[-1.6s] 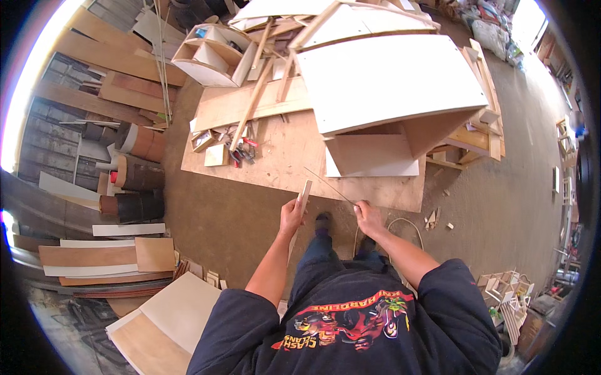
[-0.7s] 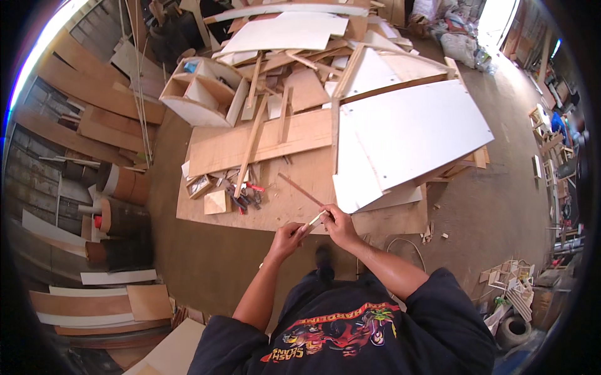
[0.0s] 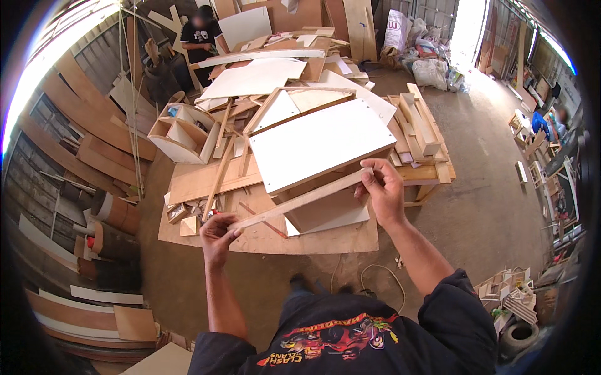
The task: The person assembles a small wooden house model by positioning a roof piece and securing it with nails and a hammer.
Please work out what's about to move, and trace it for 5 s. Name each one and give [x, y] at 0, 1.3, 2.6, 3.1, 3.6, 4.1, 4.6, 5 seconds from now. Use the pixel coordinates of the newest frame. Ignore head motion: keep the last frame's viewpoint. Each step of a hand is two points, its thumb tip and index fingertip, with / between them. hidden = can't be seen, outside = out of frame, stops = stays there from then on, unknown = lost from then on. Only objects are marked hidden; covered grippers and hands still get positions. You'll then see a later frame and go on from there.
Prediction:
wooden strip with one white face: [300, 200] [309, 127] [312, 136] [311, 137] [305, 125] [266, 173] [180, 268] [175, 264]
left hand: [239, 229]/[232, 216] [243, 158]/[238, 151] [240, 159]/[241, 157] [245, 157]/[242, 157] [246, 156]/[232, 144] [201, 212]/[172, 198] [137, 277]/[137, 260] [137, 267]/[145, 256]
right hand: [362, 173]/[361, 165] [361, 109]/[359, 106] [376, 116]/[374, 115] [381, 113]/[380, 112] [379, 103]/[378, 100] [365, 151]/[365, 138] [257, 261]/[252, 253] [237, 266]/[234, 260]

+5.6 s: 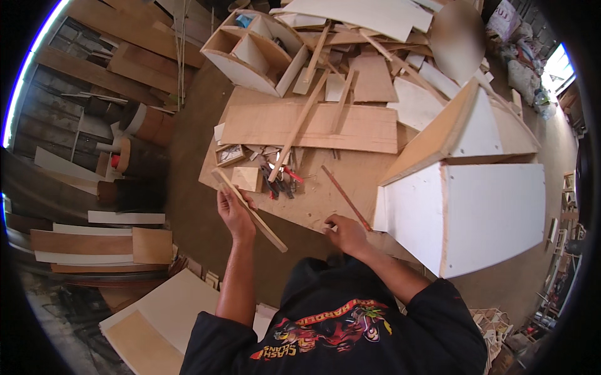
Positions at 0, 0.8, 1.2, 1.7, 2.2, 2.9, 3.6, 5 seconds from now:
wooden strip with one white face: [252, 212] [222, 206] [223, 197] [230, 189] [280, 180] [393, 229] [505, 201] [485, 155]
red-handled snips: [286, 172] [286, 172] [290, 172] [308, 172] [303, 174] [296, 176] stops
left hand: [223, 188]/[235, 189] [218, 178]/[227, 185] [222, 174]/[232, 179] [238, 171]/[242, 169] [283, 151]/[279, 147] [364, 170]/[368, 157] [431, 168]/[430, 162] [411, 161]/[408, 152]
right hand: [324, 231]/[328, 223] [284, 196]/[299, 176] [307, 190]/[308, 182] [323, 186]/[329, 177] [279, 203]/[291, 190] [399, 276]/[413, 264] [538, 226]/[546, 219] [533, 155]/[532, 152]

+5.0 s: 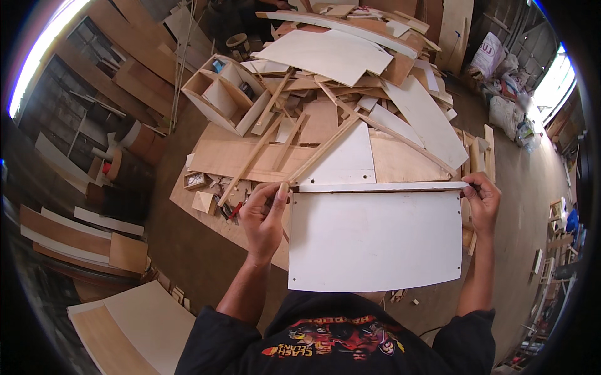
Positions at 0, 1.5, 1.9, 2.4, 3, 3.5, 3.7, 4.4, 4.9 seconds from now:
left hand: [283, 191]/[285, 184] [286, 181]/[284, 163] [276, 186]/[276, 169] [271, 187]/[276, 170] [266, 189]/[273, 174] [259, 193]/[260, 183] [281, 186]/[294, 172] [294, 207]/[301, 188] [301, 205]/[320, 188]
right hand: [463, 185]/[463, 182] [453, 202]/[456, 189] [451, 202]/[453, 189] [450, 203]/[450, 191] [452, 202]/[451, 192] [455, 203]/[454, 194] [462, 205]/[460, 193] [466, 199]/[466, 188] [346, 208]/[338, 190]

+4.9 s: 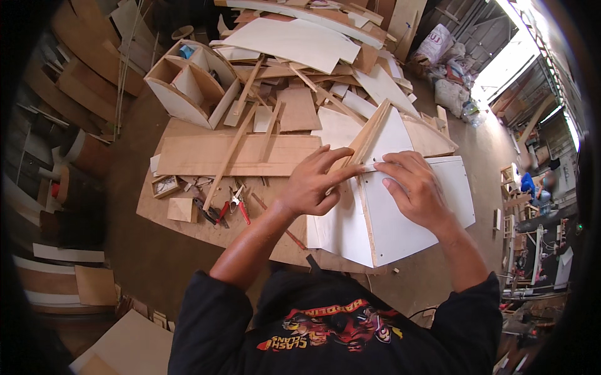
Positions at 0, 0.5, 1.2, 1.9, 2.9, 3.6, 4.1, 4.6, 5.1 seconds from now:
hammer with wooden handle: hidden hidden hidden hidden hidden [382, 160] [379, 160] [378, 168] [463, 147]
left hand: [334, 189]/[360, 168] [341, 181]/[361, 169] [316, 207]/[332, 176] [230, 238]/[225, 228] [359, 261]/[359, 251] [390, 237]/[378, 222] [387, 246]/[378, 232] [383, 255]/[379, 244] [284, 246]/[282, 244]
right hand: [389, 183]/[381, 168] [388, 183]/[378, 168] [354, 211]/[354, 191] [246, 240]/[251, 234] [359, 264]/[364, 256] [381, 213]/[382, 207] [375, 175]/[378, 170] [376, 173]/[377, 172] [455, 156]/[454, 155]

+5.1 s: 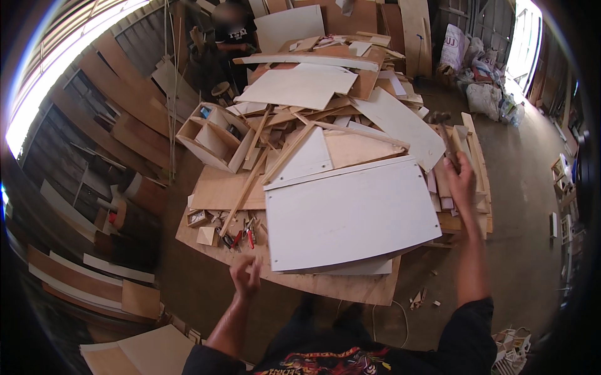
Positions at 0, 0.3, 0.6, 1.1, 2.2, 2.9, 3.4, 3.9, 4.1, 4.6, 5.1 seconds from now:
hammer with wooden handle: [450, 145] [379, 168] [322, 190] [292, 201] [291, 193] [285, 193] [285, 197] [288, 193] [284, 196] [308, 190] [443, 190]
left hand: [260, 263]/[259, 261] [284, 234]/[280, 221] [284, 172]/[285, 156] [311, 192]/[342, 141] unknown
right hand: [444, 159]/[447, 158] [401, 189]/[406, 194] [350, 210]/[359, 208] [319, 224]/[329, 223] [312, 222]/[323, 219] [311, 223]/[322, 220] [310, 224]/[322, 222] [311, 221]/[322, 218] [309, 222]/[319, 220] [332, 220]/[341, 220] [449, 217]/[448, 221]

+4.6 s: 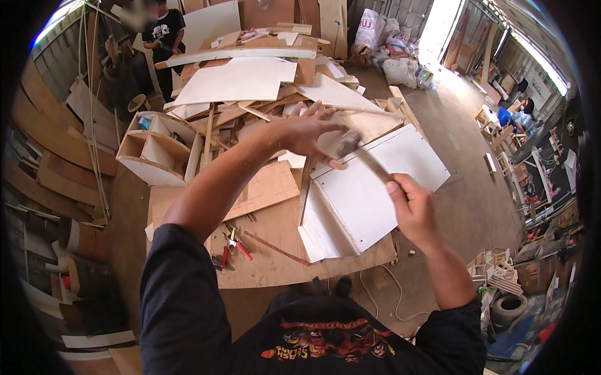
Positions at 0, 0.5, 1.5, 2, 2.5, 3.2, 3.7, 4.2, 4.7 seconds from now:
hammer with wooden handle: [371, 162] [443, 145] [401, 135] [391, 140] [396, 140] [370, 155] [342, 163] [336, 164] [354, 150]
left hand: [331, 169]/[343, 128] [369, 162]/[373, 136] [389, 158]/[388, 136] [399, 163]/[386, 137] [397, 159]/[388, 134] [401, 163]/[386, 140] [424, 169]/[397, 153] [421, 167]/[398, 147] [425, 166]/[406, 149]
right hand: [389, 184]/[389, 184] [452, 163]/[448, 167] [412, 145]/[404, 147] [402, 150]/[395, 152] [408, 150]/[402, 152] [380, 160]/[377, 160] [349, 167]/[346, 162] [344, 167]/[342, 162] [365, 141]/[361, 132]

